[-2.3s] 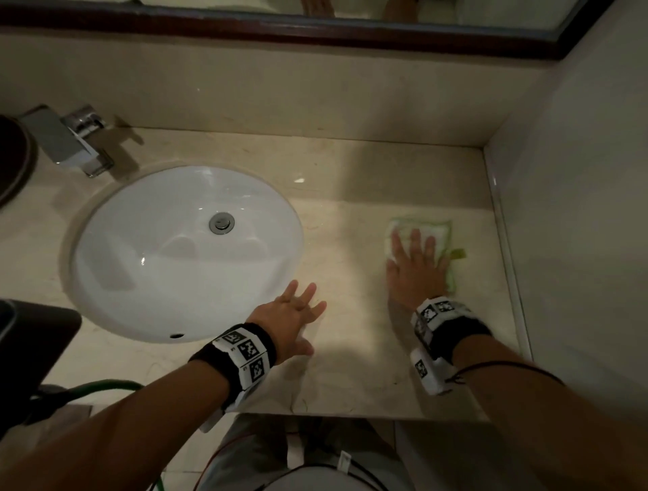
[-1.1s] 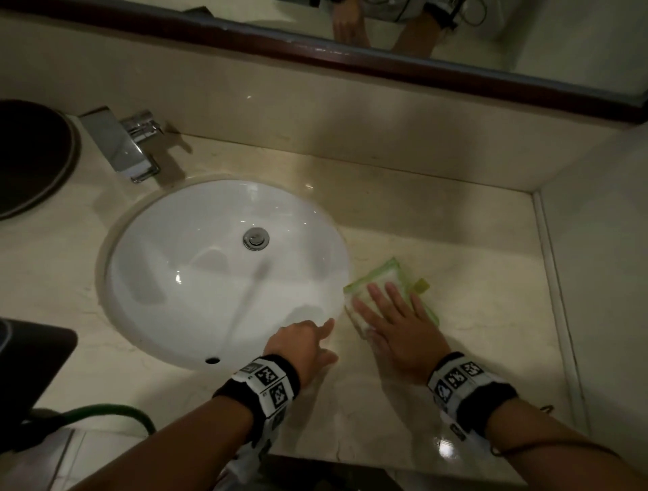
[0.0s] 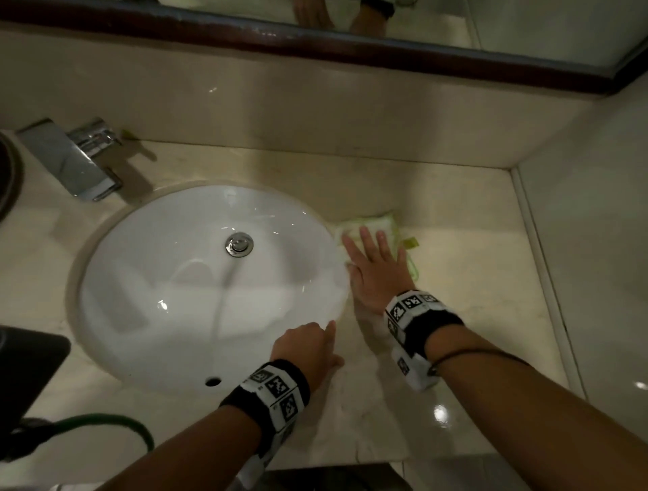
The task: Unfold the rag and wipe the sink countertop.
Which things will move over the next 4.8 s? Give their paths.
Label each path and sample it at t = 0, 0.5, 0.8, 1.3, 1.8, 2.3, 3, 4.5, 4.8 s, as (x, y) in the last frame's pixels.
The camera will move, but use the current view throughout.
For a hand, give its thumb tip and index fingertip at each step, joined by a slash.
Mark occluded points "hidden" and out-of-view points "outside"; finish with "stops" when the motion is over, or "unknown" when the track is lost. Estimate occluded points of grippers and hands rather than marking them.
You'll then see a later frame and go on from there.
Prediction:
white rag with green trim: (372, 245) (466, 259) (419, 254) (436, 249) (497, 244) (454, 235) (436, 230) (469, 219) (489, 217)
left hand: (340, 354)/(329, 319) (342, 353)/(327, 321) (343, 355)/(326, 333) (373, 308)/(365, 277) (402, 324)/(380, 273) (395, 331)/(381, 272) stops
right hand: (350, 264)/(346, 234) (439, 268)/(444, 242) (388, 267)/(391, 236) (410, 263)/(409, 233) (464, 253)/(472, 224) (431, 249)/(428, 219) (412, 250)/(408, 217) (450, 239)/(446, 211) (463, 233)/(464, 205)

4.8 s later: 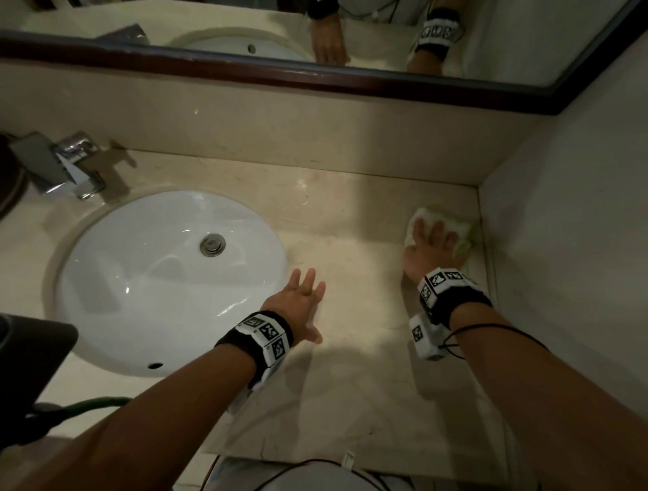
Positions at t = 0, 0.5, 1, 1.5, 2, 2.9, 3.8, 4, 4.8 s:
white rag with green trim: (439, 234) (346, 230) (449, 221) (372, 209) (454, 205) (448, 203) (407, 212) (456, 219) (346, 208)
right hand: (411, 248)/(418, 221) (334, 255)/(323, 225) (424, 235)/(432, 209) (351, 231)/(347, 204) (428, 219)/(435, 197) (423, 217)/(425, 196) (386, 229)/(387, 203) (430, 234)/(439, 210) (332, 240)/(325, 207)

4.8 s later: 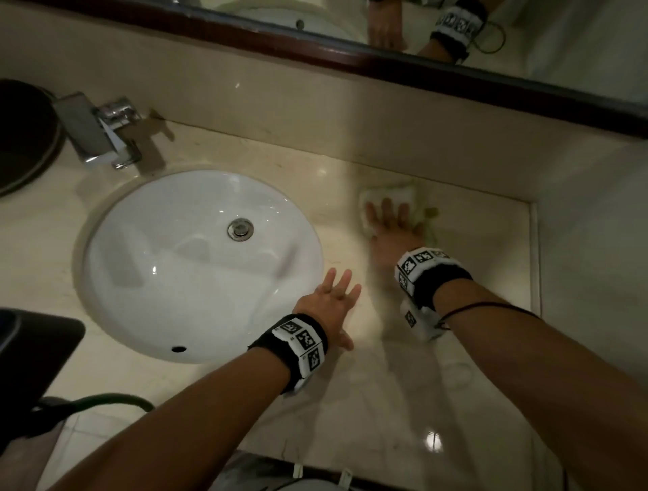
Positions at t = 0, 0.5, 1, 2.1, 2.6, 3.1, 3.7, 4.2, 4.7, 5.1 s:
white rag with green trim: (391, 210) (377, 203) (357, 225) (326, 291) (352, 207) (357, 244) (307, 176) (358, 204) (354, 202) (285, 178)
left hand: (351, 345)/(358, 282) (354, 337)/(357, 283) (308, 348)/(294, 319) (307, 352)/(293, 319) (302, 348)/(292, 325) (284, 296)/(292, 289) (198, 239)/(207, 240) (199, 230)/(207, 232) (194, 239)/(205, 236) (173, 233)/(184, 229)
right hand: (372, 242)/(367, 206) (367, 228)/(355, 202) (348, 259)/(336, 230) (337, 326)/(305, 304) (339, 229)/(333, 205) (337, 268)/(338, 235) (283, 192)/(290, 162) (336, 217)/(347, 193) (324, 209)/(341, 183) (273, 206)/(268, 172)

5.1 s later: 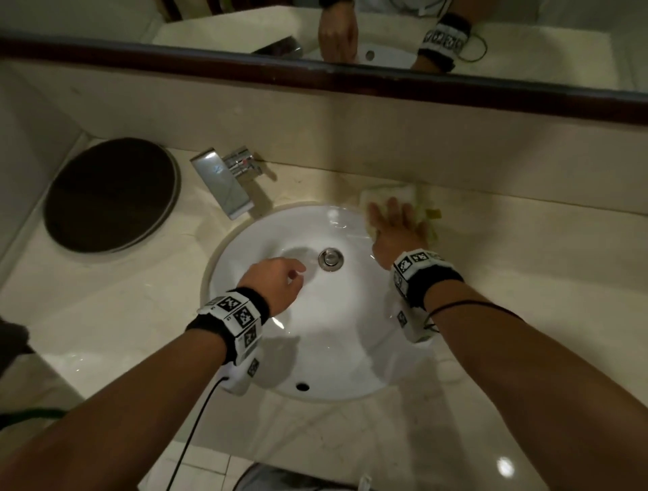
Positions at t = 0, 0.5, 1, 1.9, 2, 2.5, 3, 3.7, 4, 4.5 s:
white rag with green trim: (393, 210) (407, 208) (297, 185) (315, 184) (290, 186) (301, 178) (292, 184) (435, 217) (427, 212) (317, 190)
left hand: (300, 274)/(305, 267) (237, 253)/(243, 240) (196, 257)/(209, 233) (208, 264)/(214, 236) stops
right hand: (382, 238)/(373, 204) (382, 222)/(393, 200) (264, 212)/(274, 180) (289, 200)/(301, 176) (258, 212)/(270, 182) (283, 204)/(289, 182) (251, 209)/(274, 194) (406, 223)/(425, 208) (398, 217)/(416, 203) (291, 207)/(299, 180)

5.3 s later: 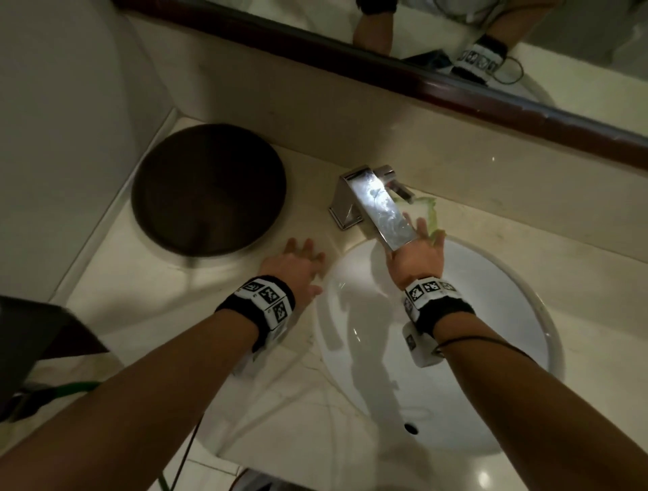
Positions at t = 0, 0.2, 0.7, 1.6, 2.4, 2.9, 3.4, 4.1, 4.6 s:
white rag with green trim: (413, 217) (448, 222) (545, 269) (348, 261) (302, 239) (272, 296) (299, 253) (277, 297) (291, 269)
left hand: (320, 287)/(324, 251) (320, 287)/(323, 250) (325, 286)/(321, 251) (268, 311)/(270, 289) (216, 332)/(221, 282) (216, 330)/(224, 282) (215, 331)/(224, 282) (200, 312)/(219, 282) (173, 267)/(191, 252)
right hand: (389, 241)/(394, 216) (431, 237)/(433, 217) (518, 286)/(525, 268) (353, 284)/(345, 261) (288, 264)/(288, 233) (259, 342)/(253, 308) (288, 280)/(290, 250) (264, 340)/(264, 299) (278, 298)/(276, 263)

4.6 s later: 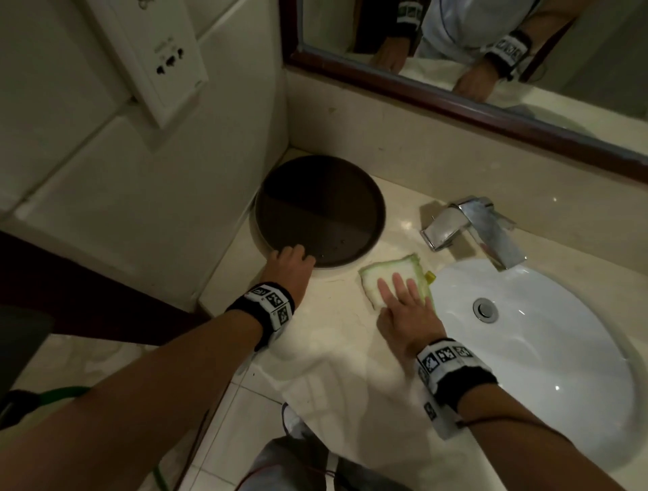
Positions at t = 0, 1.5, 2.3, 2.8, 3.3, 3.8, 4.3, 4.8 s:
white rag with green trim: (395, 282) (389, 246) (374, 246) (379, 198) (370, 220) (369, 254) (307, 218) (289, 216)
dark round tray: (320, 211) (282, 309) (285, 308) (286, 308) (287, 307) (284, 324) stops
left hand: (295, 273)/(307, 262) (319, 333)/(298, 270) (319, 333)/(302, 268) (318, 333)/(301, 268) (318, 333)/(301, 268) (314, 353)/(300, 284) stops
right hand: (384, 309)/(379, 277) (376, 267)/(371, 240) (366, 271)/(353, 246) (369, 218)/(363, 196) (363, 245)/(353, 219) (365, 283)/(350, 257) (312, 247)/(291, 229) (306, 242)/(276, 230)

